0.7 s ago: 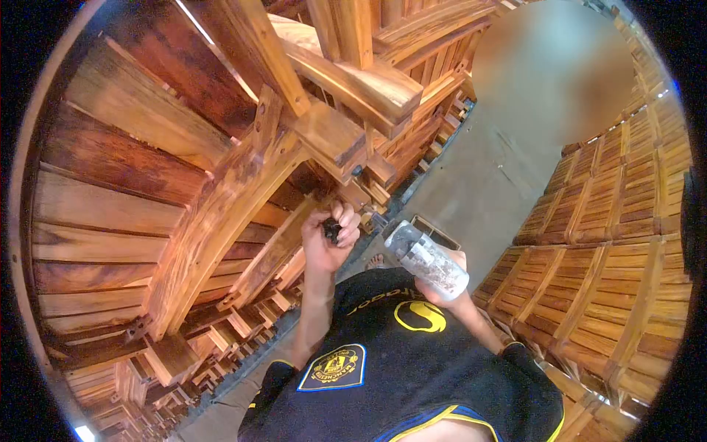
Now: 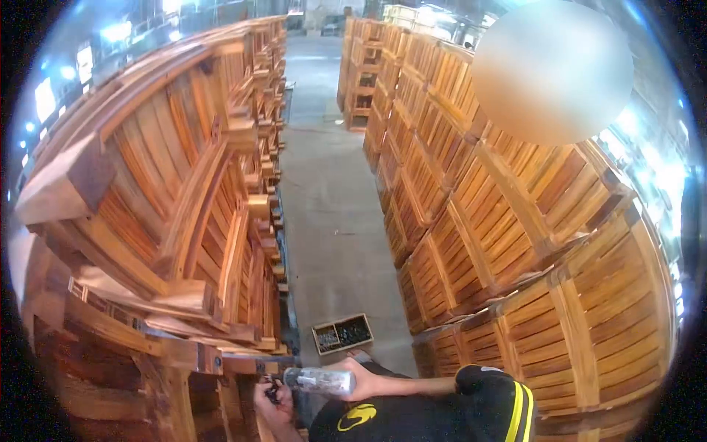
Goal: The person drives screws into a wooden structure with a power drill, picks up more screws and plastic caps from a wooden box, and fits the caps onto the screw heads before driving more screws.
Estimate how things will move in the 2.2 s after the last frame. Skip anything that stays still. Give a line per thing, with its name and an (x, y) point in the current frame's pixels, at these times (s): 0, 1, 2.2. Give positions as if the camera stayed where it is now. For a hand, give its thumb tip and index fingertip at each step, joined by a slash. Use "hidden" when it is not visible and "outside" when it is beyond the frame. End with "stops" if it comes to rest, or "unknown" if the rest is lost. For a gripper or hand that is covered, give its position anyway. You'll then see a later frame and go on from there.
grey cordless power drill: (319, 381) (364, 347) (424, 320)
handful of black plastic caps: (272, 392) (317, 361) (410, 293)
left hand: (265, 383)/(267, 377) (311, 342)/(317, 340) (411, 284)/(418, 283)
right hand: (336, 394)/(317, 374) (377, 361)/(369, 344) (425, 336)/(428, 322)

